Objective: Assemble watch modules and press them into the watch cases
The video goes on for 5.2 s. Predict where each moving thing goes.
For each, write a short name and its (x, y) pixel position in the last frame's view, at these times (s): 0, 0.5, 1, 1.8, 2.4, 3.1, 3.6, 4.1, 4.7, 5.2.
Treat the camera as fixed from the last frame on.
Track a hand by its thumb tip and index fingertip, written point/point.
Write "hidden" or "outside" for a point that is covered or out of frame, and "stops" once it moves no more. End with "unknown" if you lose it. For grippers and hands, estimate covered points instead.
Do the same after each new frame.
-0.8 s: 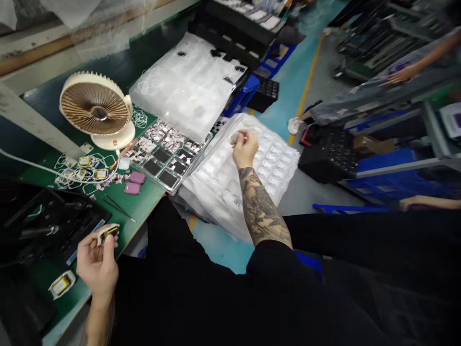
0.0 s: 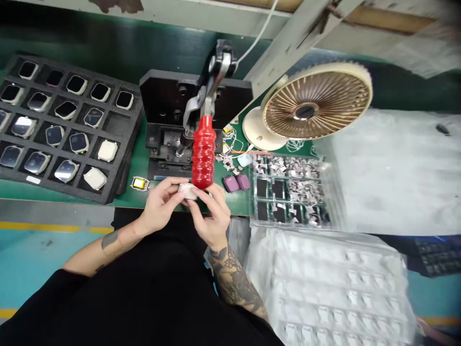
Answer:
red-handled press lever: (203, 154) (203, 154) (195, 163) (188, 151) stops
cream watch case with module: (188, 192) (195, 199) (173, 188) (157, 186) (188, 197) (187, 186) (184, 186) (184, 198) (146, 185) (182, 174)
cream watch back cover: (188, 190) (196, 197) hidden hidden hidden hidden hidden hidden hidden hidden
left hand: (187, 194)/(189, 180) (192, 199)/(196, 192) (181, 197)/(174, 182) (163, 193)/(157, 178) (189, 198)/(187, 191) (186, 186)/(182, 180) (187, 187)/(184, 179) (183, 194)/(187, 187) (152, 190)/(157, 174) (163, 180)/(164, 168)
right hand: (192, 201)/(196, 187) (201, 200)/(198, 195) (192, 210)/(166, 156) (177, 176)/(168, 162) (277, 170)/(268, 166) (274, 173)/(272, 167) (199, 190)/(195, 189) (185, 203)/(192, 196) (176, 174)/(168, 162) (184, 179)/(183, 162)

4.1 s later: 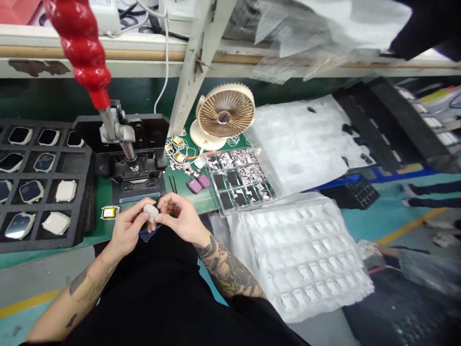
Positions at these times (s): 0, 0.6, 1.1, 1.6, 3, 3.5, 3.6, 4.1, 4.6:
black tweezers: (173, 185) hidden hidden hidden (170, 184) (184, 207) (185, 211) (210, 219) (181, 219)
cream watch case with module: (151, 212) (112, 212) (146, 191) (168, 192) hidden hidden hidden hidden hidden
cream watch case with module: (76, 138) (76, 138) (76, 138) (76, 138) (76, 138) (93, 170) (97, 177) (119, 217) (157, 216)
closed cream watch case: hidden hidden (127, 198) hidden (62, 165) (70, 165) stops
left hand: (149, 209)/(153, 201) (118, 215)/(122, 199) (130, 202)/(128, 191) (151, 193)/(141, 176) (66, 160)/(57, 158) (97, 131)/(58, 133) unknown
right hand: (150, 216)/(158, 208) (140, 193)/(132, 184) (148, 196)/(144, 180) (165, 198)/(164, 181) (172, 200)/(172, 184) (177, 212)/(173, 207) (177, 203)/(174, 203) (202, 216)/(198, 210) (170, 216)/(167, 214)

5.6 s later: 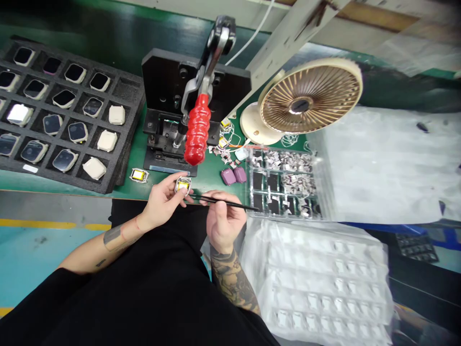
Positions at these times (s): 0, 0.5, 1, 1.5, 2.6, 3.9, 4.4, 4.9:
black tweezers: (223, 202) (275, 213) (239, 188) (216, 173) stops
cream watch case with module: (183, 185) (195, 176) (196, 184) (198, 183) (204, 190) (205, 192) (202, 192) (199, 191)
left hand: (190, 189)/(188, 174) (202, 180)/(197, 170) (202, 187)/(198, 180) (202, 188)/(199, 182) (206, 198)/(200, 187) (206, 194)/(197, 184) unknown
right hand: (216, 199)/(213, 195) (281, 216)/(265, 217) (311, 192)/(309, 184) (274, 181)/(272, 171) (215, 188)/(211, 187) (215, 198)/(210, 188) (211, 197)/(190, 191) (207, 200)/(201, 184)

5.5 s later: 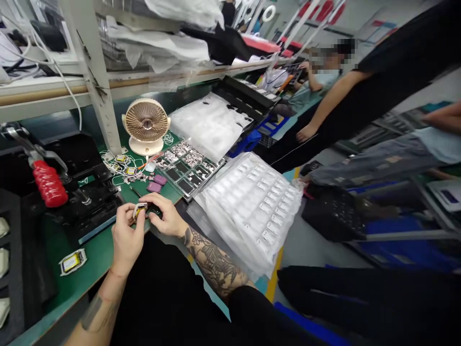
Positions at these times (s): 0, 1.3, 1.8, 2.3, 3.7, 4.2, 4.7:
cream watch case with module: (139, 210) hidden (134, 213) (138, 213) (115, 226) (107, 233) (98, 244)
cream watch back cover: hidden hidden (255, 177) (198, 195) (114, 225) (107, 233) (98, 244)
right hand: (150, 215)/(140, 203) (232, 211)/(226, 204) (255, 179)/(253, 177) (200, 199)/(200, 191) (116, 223)/(113, 226) unknown

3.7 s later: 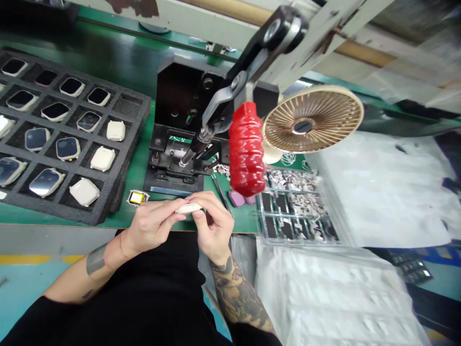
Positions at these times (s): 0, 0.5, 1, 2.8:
cream watch case with module: hidden hidden (172, 172) (93, 123)
cream watch case with module: (189, 209) (175, 205) (166, 211) hidden
cream watch back cover: (189, 207) (175, 205) (166, 211) hidden
left hand: (182, 213)/(192, 203) (179, 220)/(178, 195) (166, 218)/(171, 200) (92, 121)/(95, 113)

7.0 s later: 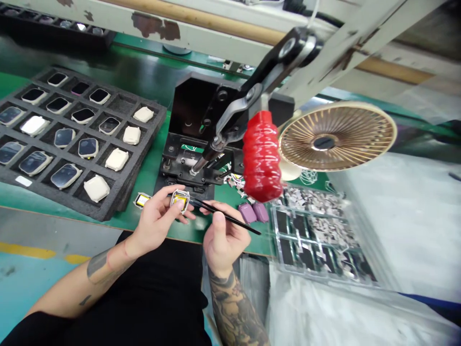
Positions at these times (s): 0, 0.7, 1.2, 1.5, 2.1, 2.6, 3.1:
black tweezers: (225, 215) outside (226, 221) (222, 206) stops
cream watch case with module: (179, 201) (198, 211) (192, 211) (193, 214) (194, 215) (203, 220) (200, 221)
left hand: (185, 200)/(186, 188) (200, 214)/(198, 199) (194, 214)/(194, 203) (194, 217)/(192, 208) (196, 220)/(196, 211) (204, 223)/(207, 223) (205, 226)/(207, 222)
right hand: (218, 212)/(217, 206) outside (217, 227)/(227, 211) (303, 205)/(290, 198) (300, 197)/(294, 191) (223, 222)/(217, 218) (212, 222)/(206, 215)

